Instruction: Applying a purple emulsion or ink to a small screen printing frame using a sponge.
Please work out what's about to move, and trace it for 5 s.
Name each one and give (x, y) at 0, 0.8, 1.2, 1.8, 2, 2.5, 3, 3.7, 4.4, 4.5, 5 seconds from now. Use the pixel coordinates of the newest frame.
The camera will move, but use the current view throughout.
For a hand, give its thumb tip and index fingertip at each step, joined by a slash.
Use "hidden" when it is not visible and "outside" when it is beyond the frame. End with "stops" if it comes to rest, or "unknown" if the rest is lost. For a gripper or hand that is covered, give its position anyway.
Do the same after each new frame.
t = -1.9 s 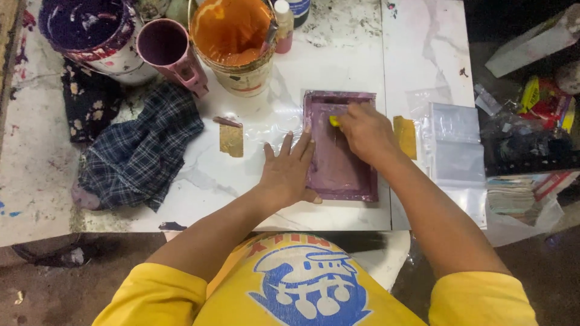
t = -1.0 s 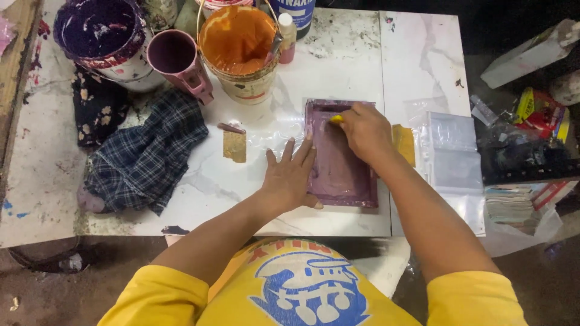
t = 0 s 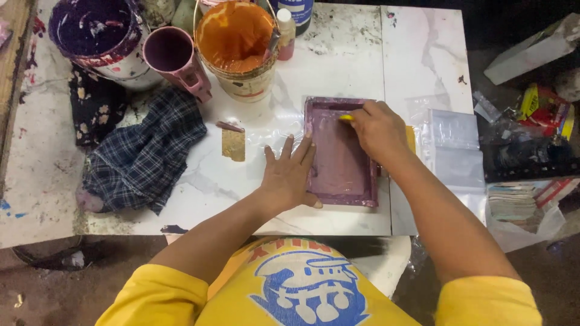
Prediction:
small yellow sponge: (346, 118) (346, 142) (335, 124) (335, 184) (341, 134) (320, 154) (343, 193) (338, 143) (340, 116) (338, 114) (337, 184)
right hand: (351, 123)/(354, 123) (352, 149)/(357, 149) (340, 125)/(346, 131) (343, 182)/(348, 186) (349, 140)/(351, 142) (326, 154)/(331, 159) (350, 190)/(356, 190) (344, 146)/(348, 150) (346, 120)/(347, 122) (344, 118)/(345, 118) (344, 186)/(347, 189)

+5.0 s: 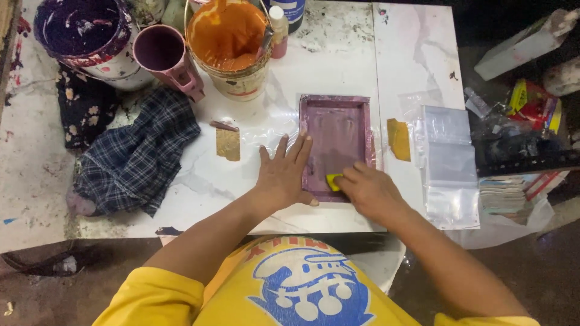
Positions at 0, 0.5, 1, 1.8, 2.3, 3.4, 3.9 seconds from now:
small yellow sponge: (333, 181) (342, 113) (335, 179) (327, 137) (333, 174) (340, 155) (332, 127)
right hand: (340, 183)/(343, 186) (348, 119)/(349, 119) (341, 180)/(344, 182) (333, 138)/(335, 141) (339, 171)/(342, 173) (348, 157)/(352, 158) (336, 128)/(341, 134)

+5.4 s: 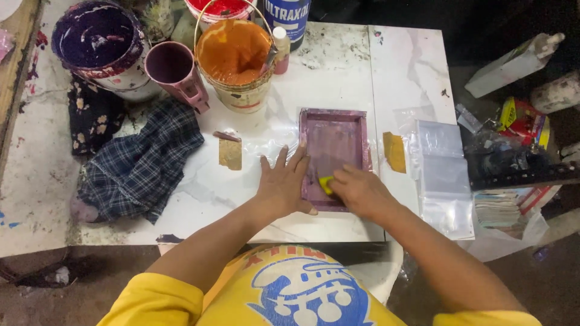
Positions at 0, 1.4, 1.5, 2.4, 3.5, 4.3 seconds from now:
small yellow sponge: (326, 185) (335, 187) (336, 159) (338, 168) (341, 153) (320, 159)
right hand: (333, 186)/(338, 190) (344, 184)/(346, 188) (345, 163)/(349, 165) (344, 169)/(349, 171) (345, 160)/(351, 161) (325, 162)/(329, 166)

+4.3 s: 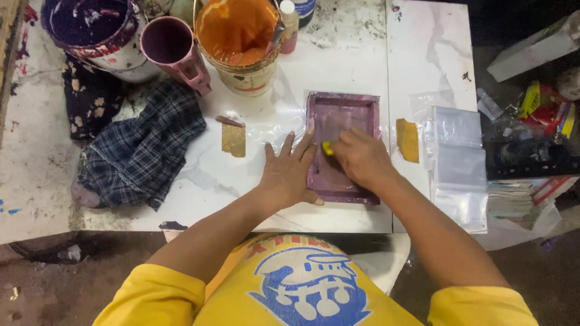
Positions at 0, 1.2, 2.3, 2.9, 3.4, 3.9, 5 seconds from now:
small yellow sponge: (327, 148) (345, 118) (331, 139) (347, 118) (340, 174) (337, 115) (331, 118)
right hand: (332, 151)/(337, 155) (349, 120)/(355, 121) (337, 141)/(341, 146) (351, 124)/(357, 125) (346, 180)/(346, 183) (341, 118)/(346, 119) (339, 122)/(341, 121)

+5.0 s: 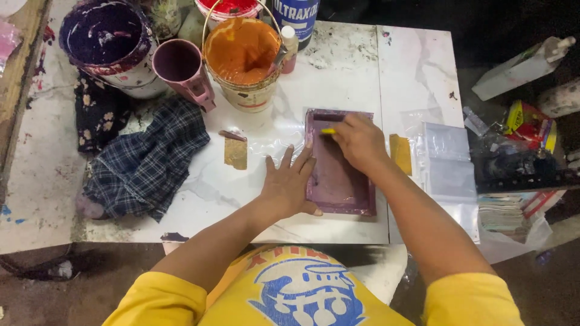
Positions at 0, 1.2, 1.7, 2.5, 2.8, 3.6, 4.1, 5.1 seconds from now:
small yellow sponge: (328, 131) (343, 137) (341, 179) (334, 139) (335, 198) (337, 127) (338, 192) (340, 197)
right hand: (335, 135)/(338, 134) (349, 144)/(352, 141) (345, 184)/(343, 185) (337, 142)/(344, 147) (340, 201)/(343, 204) (346, 132)/(345, 130) (342, 196)/(343, 198) (348, 202)/(347, 203)

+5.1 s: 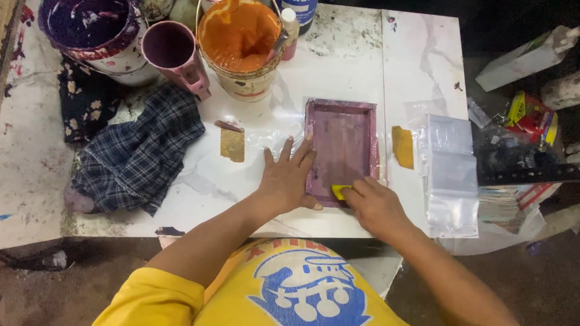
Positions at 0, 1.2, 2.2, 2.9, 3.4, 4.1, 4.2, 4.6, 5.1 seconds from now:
small yellow sponge: (341, 191) (344, 148) (344, 141) (335, 189) (340, 117) (340, 160) (341, 125) (323, 153) (342, 149)
right hand: (349, 196)/(347, 198) (352, 154)/(356, 155) (348, 145)/(354, 147) (340, 191)/(346, 194) (345, 118)/(349, 121) (345, 160)/(353, 165) (344, 131)/(351, 136) (328, 162)/(330, 164) (348, 153)/(351, 152)

